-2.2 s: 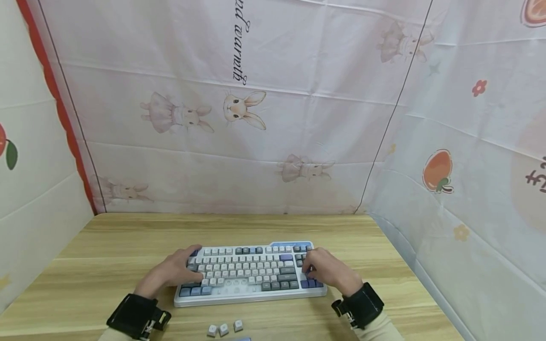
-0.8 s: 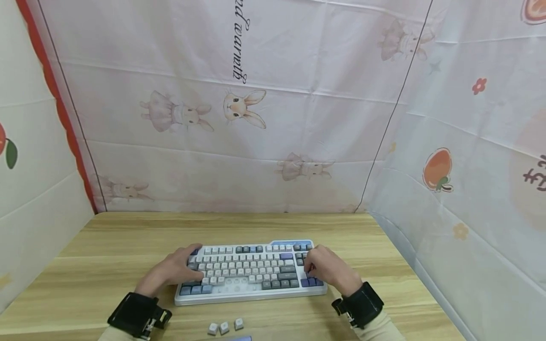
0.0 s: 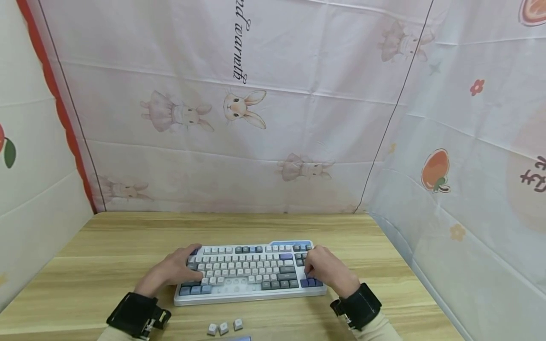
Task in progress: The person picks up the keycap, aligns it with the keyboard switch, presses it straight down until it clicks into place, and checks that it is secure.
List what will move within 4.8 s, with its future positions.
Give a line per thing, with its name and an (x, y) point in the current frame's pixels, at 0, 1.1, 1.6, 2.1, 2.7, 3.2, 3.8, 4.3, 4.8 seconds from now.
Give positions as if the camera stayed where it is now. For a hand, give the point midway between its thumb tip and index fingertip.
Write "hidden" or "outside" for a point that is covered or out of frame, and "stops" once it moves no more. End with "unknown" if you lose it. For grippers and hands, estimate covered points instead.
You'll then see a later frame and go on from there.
left hand: (199, 259) (198, 259) (199, 259) (199, 259) (199, 259) (199, 259) (199, 258) (208, 254) (231, 284)
right hand: (303, 272) (302, 273) (302, 260) (301, 253) stops

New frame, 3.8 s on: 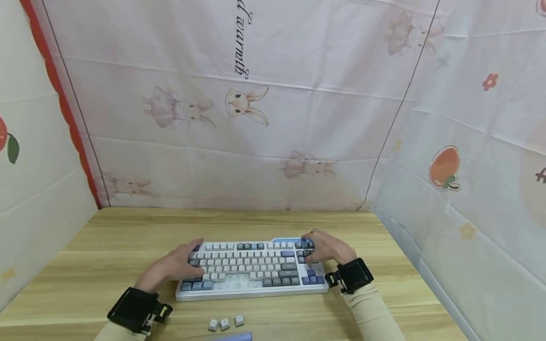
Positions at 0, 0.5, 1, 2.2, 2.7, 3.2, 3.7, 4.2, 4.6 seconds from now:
white keycap: (239, 320) (239, 320) (239, 320) hidden hidden (242, 312) (242, 314) (243, 312) (241, 308)
left hand: (201, 254) (209, 251) (232, 282) (241, 311) (241, 316) (239, 318) (239, 317) (241, 314) (241, 310)

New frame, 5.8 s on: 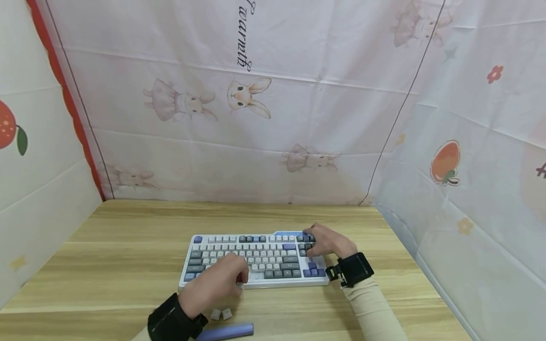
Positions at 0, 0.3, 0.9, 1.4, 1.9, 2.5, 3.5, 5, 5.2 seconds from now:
white keycap: (241, 284) (240, 280) (242, 277) (243, 273) (245, 270) (247, 268) (249, 265) (251, 264) hidden
left hand: (238, 286) (238, 282) (239, 278) (242, 274) (243, 271) (244, 269) (245, 266) stops

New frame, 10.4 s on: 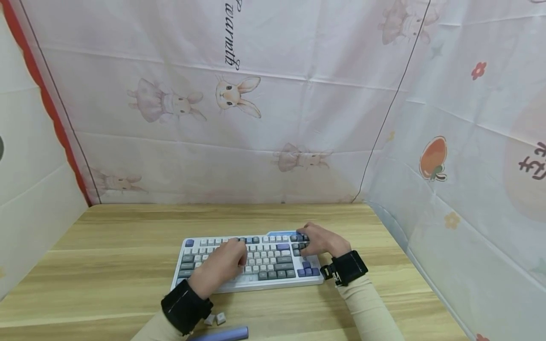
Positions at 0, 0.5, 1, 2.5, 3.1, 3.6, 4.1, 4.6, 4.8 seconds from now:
left hand: (236, 265) (242, 271) (242, 278) (234, 293) (229, 300) (225, 306) (223, 309) (222, 306) (224, 304)

